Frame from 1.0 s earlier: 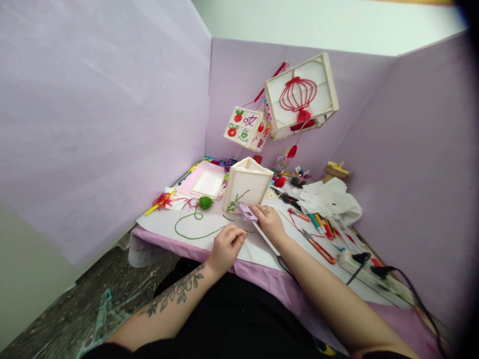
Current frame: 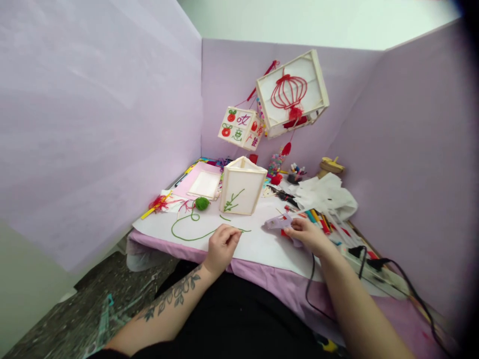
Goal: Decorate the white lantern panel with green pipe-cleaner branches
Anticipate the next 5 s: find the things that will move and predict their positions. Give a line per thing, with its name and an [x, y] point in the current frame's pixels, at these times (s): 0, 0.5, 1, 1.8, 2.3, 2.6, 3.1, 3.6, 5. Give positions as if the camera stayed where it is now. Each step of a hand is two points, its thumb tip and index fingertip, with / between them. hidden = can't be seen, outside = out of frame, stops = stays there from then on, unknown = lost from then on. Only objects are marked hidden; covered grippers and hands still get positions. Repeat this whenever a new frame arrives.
triangular white lantern with green branch: [242, 187] [242, 187] [237, 183] [258, 200] [258, 210] stops
lilac hot glue gun: [280, 224] [306, 231] stops
left hand: [239, 233]/[242, 235] [239, 232]/[242, 234] [237, 231]/[240, 233] [240, 188]/[238, 198] [247, 194]/[240, 204] [248, 198]/[242, 206] [247, 205]/[240, 210] [248, 204]/[240, 213] [271, 176]/[269, 178]
right hand: [284, 228]/[284, 228] [270, 214]/[270, 208] [251, 191]/[255, 193] [268, 197]/[278, 200] [265, 200]/[275, 204] [264, 201]/[273, 206] [264, 203]/[275, 207] [264, 203]/[274, 207] [268, 203]/[276, 207]

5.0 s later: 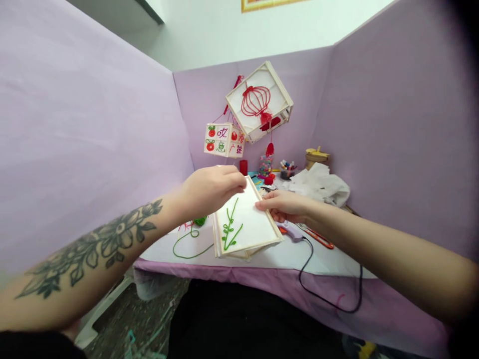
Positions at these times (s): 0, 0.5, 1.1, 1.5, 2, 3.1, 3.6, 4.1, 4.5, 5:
triangular white lantern with green branch: [245, 220] [243, 209] [228, 215] [231, 214] [231, 215] [229, 216] stops
left hand: [240, 186]/[241, 188] [179, 250]/[221, 229] [189, 241]/[201, 221] [186, 253]/[208, 225] [187, 256]/[207, 226] [190, 258]/[211, 228] [188, 258]/[212, 228] [189, 261]/[218, 231] [189, 261]/[219, 233] [190, 260]/[209, 230]
right hand: [252, 208]/[260, 211] [258, 217]/[264, 223] [258, 231]/[262, 217] [233, 256]/[223, 250] [236, 253]/[226, 247] [238, 253]/[227, 245] [242, 255]/[242, 252] [239, 265]/[237, 264] [238, 266]/[236, 265] [250, 244]/[252, 234]

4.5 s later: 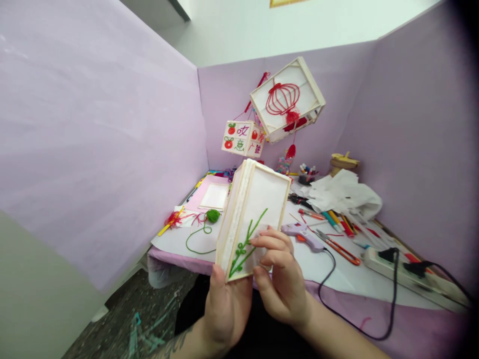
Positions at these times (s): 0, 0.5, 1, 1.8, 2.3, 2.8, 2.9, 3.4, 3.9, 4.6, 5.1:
triangular white lantern with green branch: [253, 217] [253, 219] [256, 220] [207, 207] [210, 207] [165, 199] [169, 200] [194, 201] [213, 196] [238, 195] [248, 203]
yellow and black utility knife: hidden hidden hidden hidden hidden hidden hidden hidden [359, 198] [297, 234] [281, 248]
left hand: [212, 257]/[241, 232] [211, 256]/[230, 228] [203, 248]/[220, 226] [164, 236]/[180, 214] [165, 237]/[183, 216] [130, 247]/[131, 220] [129, 247]/[131, 219] [141, 241]/[159, 215] [166, 236]/[183, 209] [195, 226]/[210, 204] [202, 235]/[221, 212]
right hand: [260, 269]/[260, 269] [274, 248]/[279, 238] [332, 223]/[344, 233] [313, 195]/[308, 197] [331, 234]/[335, 236] [333, 239]/[333, 242] [329, 229]/[333, 230] unknown

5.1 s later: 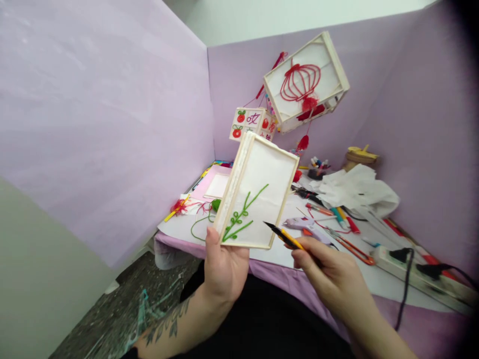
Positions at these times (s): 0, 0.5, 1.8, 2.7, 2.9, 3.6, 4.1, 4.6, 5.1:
triangular white lantern with green branch: [256, 191] [259, 198] [259, 201] stops
yellow and black utility knife: [288, 239] [281, 240] stops
left hand: [207, 221]/[228, 200] [207, 227]/[224, 203] [212, 231]/[235, 208] [212, 232]/[237, 209] [215, 232]/[238, 211] [212, 230]/[226, 207] [208, 228]/[226, 206] [209, 231]/[225, 205] [209, 233]/[226, 207]
right hand: [295, 249]/[291, 256] [290, 248]/[282, 242] [288, 244]/[283, 244] [289, 244]/[283, 244] [291, 244]/[285, 245] [290, 243]/[285, 235] [292, 244]/[286, 240] stops

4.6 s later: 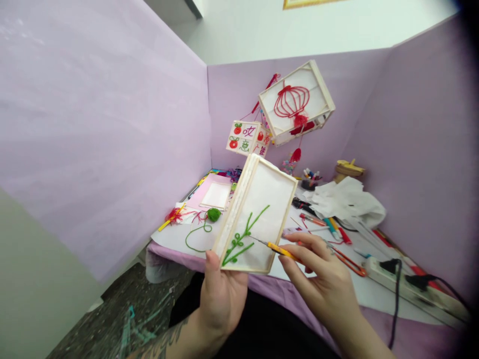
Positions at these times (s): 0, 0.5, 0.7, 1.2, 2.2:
yellow and black utility knife: [277, 248] [276, 248] [276, 248] [276, 249] [334, 190]
left hand: [205, 242]/[222, 216] [206, 244]/[223, 218] [206, 245]/[223, 218] [206, 245]/[224, 218] [218, 232]/[229, 216]
right hand: [285, 256]/[279, 252] [284, 256]/[280, 251] [284, 256]/[280, 252] [284, 255]/[279, 251] [308, 192]/[302, 184]

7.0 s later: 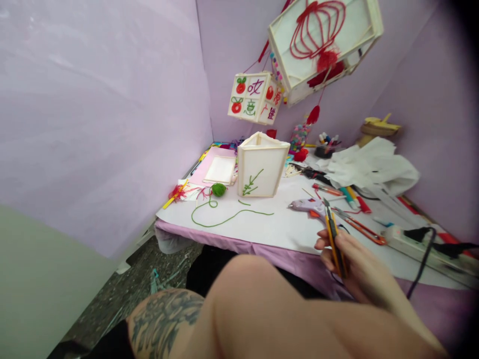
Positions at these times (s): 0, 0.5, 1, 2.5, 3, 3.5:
yellow and black utility knife: [334, 239] [334, 237] [318, 229] [302, 234] [311, 229] [300, 235]
right hand: [333, 234]/[321, 236] [333, 231]/[321, 234] [324, 240]/[306, 242] [308, 248]/[297, 249] [313, 238]/[308, 259] [306, 234]/[291, 253]

